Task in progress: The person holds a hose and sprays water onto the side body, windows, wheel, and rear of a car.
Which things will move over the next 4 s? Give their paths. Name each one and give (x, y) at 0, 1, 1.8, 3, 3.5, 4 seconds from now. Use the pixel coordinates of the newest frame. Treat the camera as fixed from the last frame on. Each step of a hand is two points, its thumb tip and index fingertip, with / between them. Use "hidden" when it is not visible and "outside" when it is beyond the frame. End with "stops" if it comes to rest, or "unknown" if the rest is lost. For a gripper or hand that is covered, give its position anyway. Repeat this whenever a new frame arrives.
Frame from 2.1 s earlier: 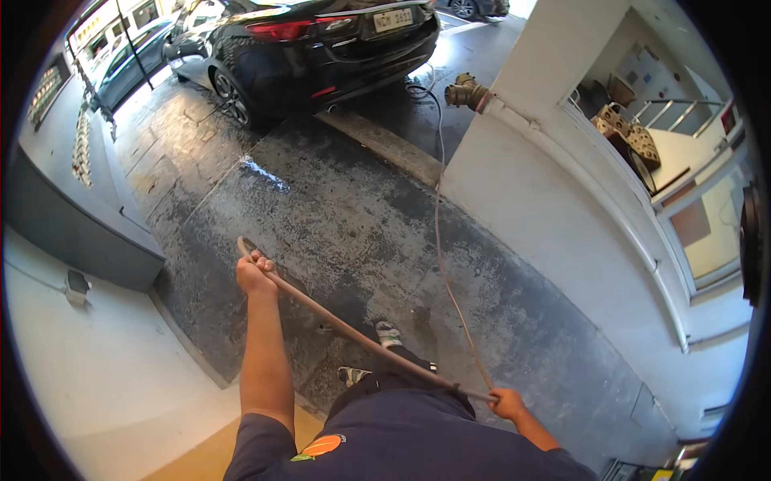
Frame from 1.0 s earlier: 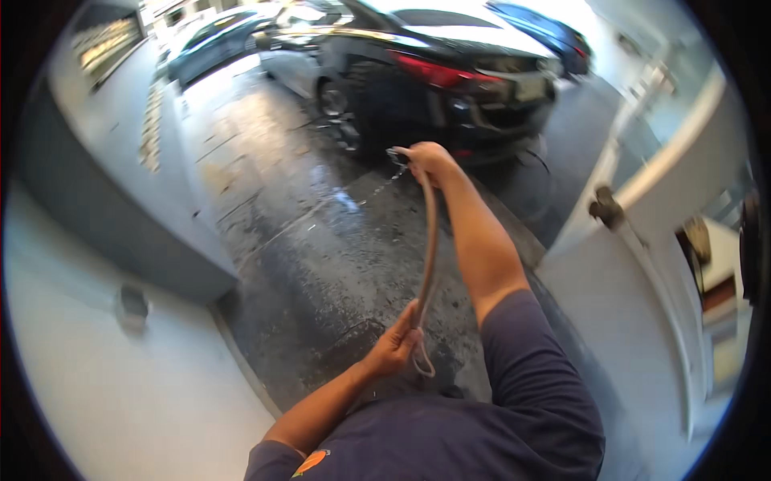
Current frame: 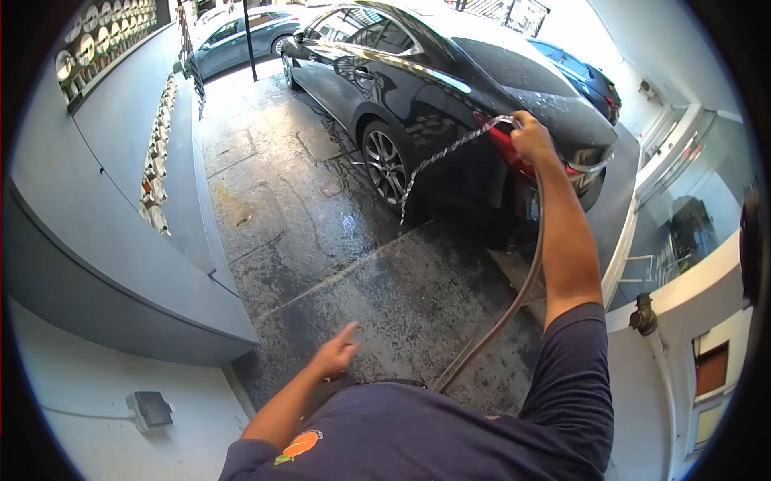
tan garden hose: (537, 247) (468, 143) (428, 170) (455, 146) (471, 144) (455, 127)
left hand: (353, 349)/(354, 323) (239, 319)/(237, 315) (233, 255)/(233, 254) (243, 252)/(245, 253) (245, 248)/(246, 249) (243, 258)/(244, 259)
right hand: (518, 132)/(515, 114) (466, 143)/(467, 137) (427, 171)/(428, 168) (454, 145)/(458, 141) (467, 144)/(471, 139) (454, 127)/(458, 124)

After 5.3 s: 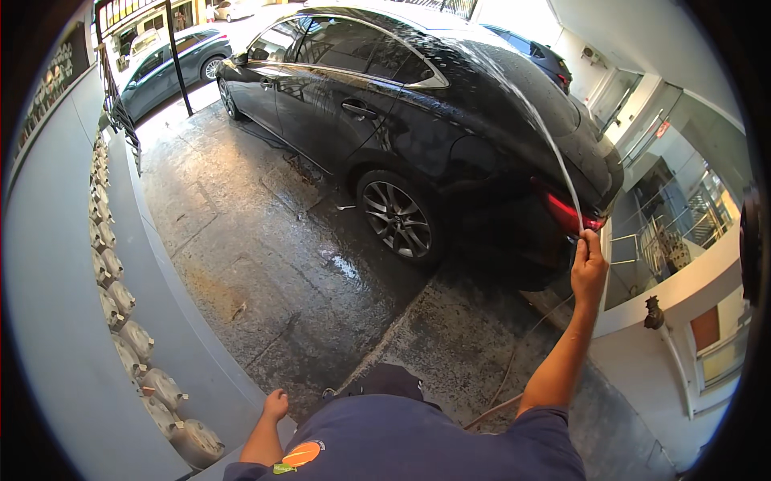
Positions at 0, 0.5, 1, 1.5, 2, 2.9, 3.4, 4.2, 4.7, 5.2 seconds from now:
tan garden hose: (583, 237) (531, 164) (481, 108) (431, 79) (389, 60) (349, 52) (325, 56) (284, 56) (272, 64) (283, 56)
left hand: (285, 394)/(283, 390) (272, 382)/(270, 380) (262, 347)/(261, 345) (234, 312)/(235, 312) (223, 298)/(224, 300) (223, 263)/(222, 265) (205, 246)/(206, 248) (191, 244)/(192, 248) stops
right hand: (584, 239)/(585, 230) (531, 164)/(531, 158) (481, 106)/(481, 104) (430, 79)/(432, 77) (389, 60)/(390, 58) (348, 52)/(349, 51) (325, 56)/(327, 54) (283, 56)/(285, 55) (271, 65)/(272, 63) (281, 57)/(284, 57)

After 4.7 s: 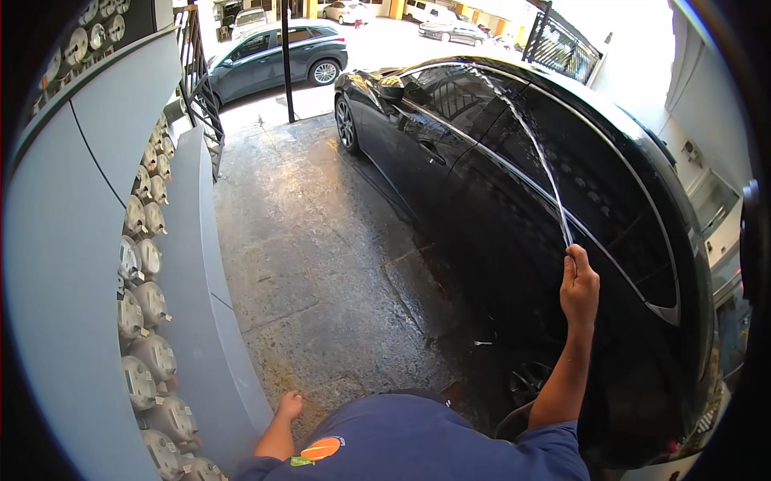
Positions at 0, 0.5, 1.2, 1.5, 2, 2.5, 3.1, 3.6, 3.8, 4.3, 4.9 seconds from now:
tan garden hose: (570, 253) (601, 259) (564, 266) (560, 264) (584, 268) (577, 266) (565, 261) (550, 257) (553, 258) (619, 273) (567, 265)
left hand: (299, 395)/(298, 392) (299, 396)/(298, 393) (300, 400)/(300, 397) (304, 401)/(303, 398) (311, 402)/(309, 399) (312, 402)/(311, 399) (313, 403)/(311, 400) (312, 401)/(311, 398) stops
right hand: (570, 254)/(569, 247) (599, 261)/(597, 256) (566, 270)/(565, 264) (561, 268)/(560, 263) (583, 271)/(582, 266) (579, 268)/(576, 262) (566, 264)/(564, 257) (550, 262)/(549, 253) (550, 263)/(550, 256) (618, 275)/(618, 267) (566, 270)/(567, 263)

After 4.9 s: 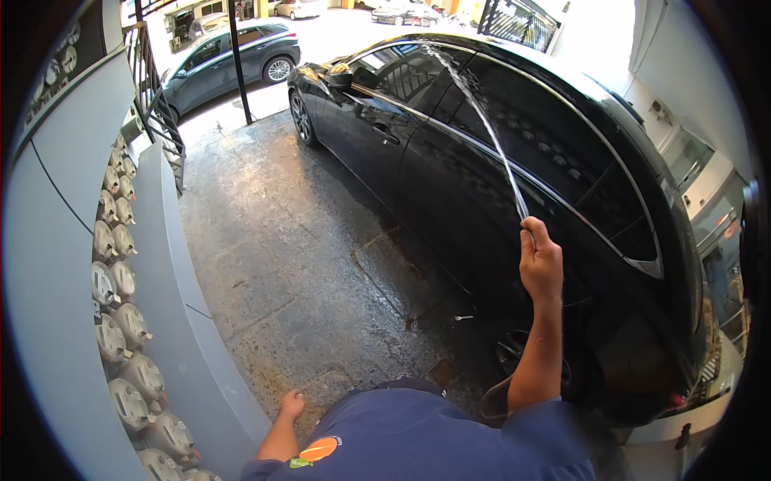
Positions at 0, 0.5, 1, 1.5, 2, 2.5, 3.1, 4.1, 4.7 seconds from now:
tan garden hose: (525, 225) (551, 239) (587, 264) (560, 285) (576, 335) (578, 346) (572, 354) (562, 351) (534, 351)
left hand: (301, 393)/(299, 390) (299, 396)/(297, 393) (300, 390)/(299, 387) (313, 412)/(311, 409) (327, 429)/(324, 424) (323, 431)/(321, 426) (298, 435)/(296, 430) (302, 431)/(301, 425) (303, 431)/(301, 426)
right hand: (525, 230)/(525, 223) (550, 242)/(549, 235) (586, 268)/(585, 262) (559, 290)/(559, 283) (574, 340)/(573, 335) (577, 351)/(577, 345) (569, 361)/(570, 354) (561, 354)/(561, 348) (532, 356)/(533, 348)

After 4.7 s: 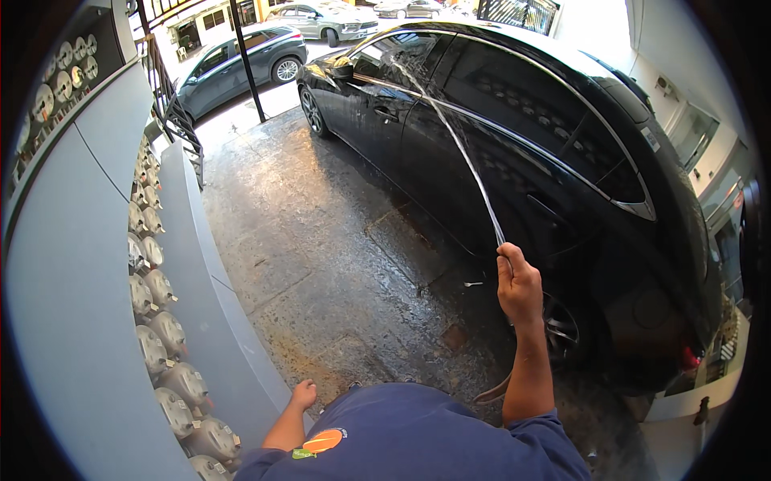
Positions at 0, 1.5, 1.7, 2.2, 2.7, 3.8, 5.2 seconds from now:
tan garden hose: (502, 251) (524, 251) (514, 259) (518, 246) (497, 250) (466, 277) (435, 209)
left hand: (314, 384)/(313, 381) (315, 386)/(315, 382) (316, 387)/(315, 384) (314, 387)/(313, 384) (314, 389)/(313, 385) (316, 389)/(315, 385) (300, 364)/(300, 363)
right hand: (501, 256)/(501, 249) (524, 255)/(525, 250) (513, 265)/(514, 258) (517, 252)/(516, 244) (497, 255)/(498, 248) (466, 283)/(467, 276) (432, 215)/(433, 210)

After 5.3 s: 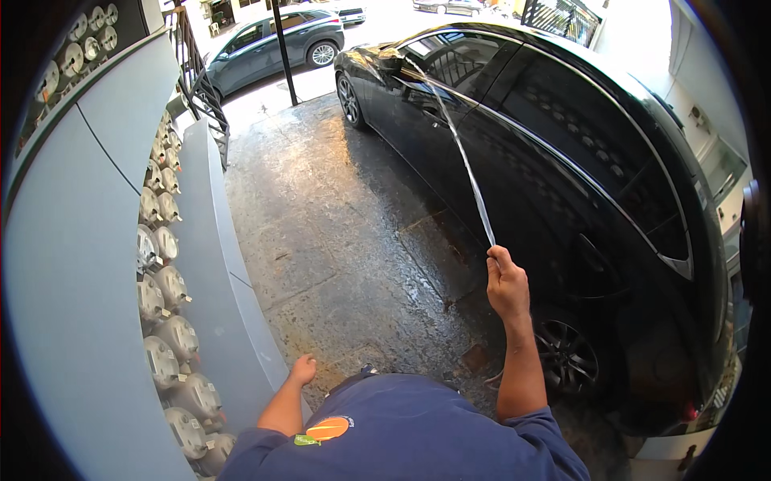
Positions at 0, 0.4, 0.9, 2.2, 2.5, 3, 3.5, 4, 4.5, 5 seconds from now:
tan garden hose: (493, 253) (461, 240) (440, 225) (446, 240) (474, 236) (484, 267) (496, 306) (523, 344) (525, 372) (507, 402)
left hand: (314, 361)/(313, 357) (308, 351)/(307, 349) (299, 355)/(299, 353) unknown
right hand: (493, 258)/(494, 252) (459, 242)/(459, 238) (439, 229)/(439, 226) (443, 242)/(445, 241) (470, 238)/(472, 236) (480, 271)/(482, 268) (494, 310)/(494, 306) (522, 347)/(520, 345) (521, 376)/(520, 373) (501, 407)/(504, 400)

